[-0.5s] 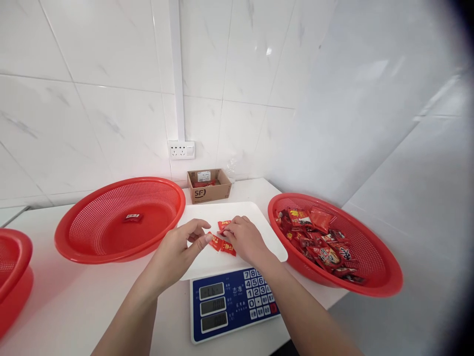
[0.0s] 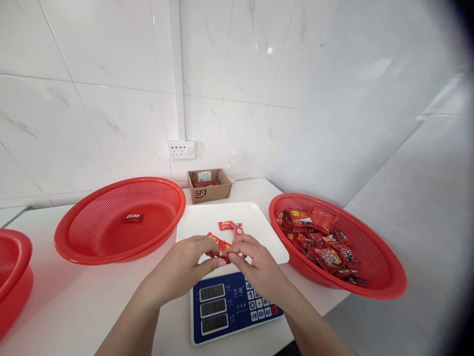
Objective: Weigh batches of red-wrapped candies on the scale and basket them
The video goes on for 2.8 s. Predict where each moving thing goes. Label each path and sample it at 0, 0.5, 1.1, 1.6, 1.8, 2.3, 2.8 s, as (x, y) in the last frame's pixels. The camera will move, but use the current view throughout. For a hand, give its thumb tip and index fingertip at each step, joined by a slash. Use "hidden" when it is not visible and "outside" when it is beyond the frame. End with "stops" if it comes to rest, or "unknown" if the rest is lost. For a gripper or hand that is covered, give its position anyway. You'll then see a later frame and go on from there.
small red-wrapped candy: (224, 256) (229, 266) (228, 236) stops
left hand: (223, 258)/(221, 263) (224, 260)/(226, 273) (214, 238)/(220, 232) (227, 253)/(234, 244) (228, 254)/(231, 250) (236, 264)/(242, 253) (233, 255)/(230, 241)
right hand: (229, 250)/(227, 261) (233, 262)/(225, 267) (250, 259)/(240, 254) (304, 252)/(297, 244) (299, 252)/(292, 244) (299, 254)/(288, 244) (302, 256)/(290, 244)

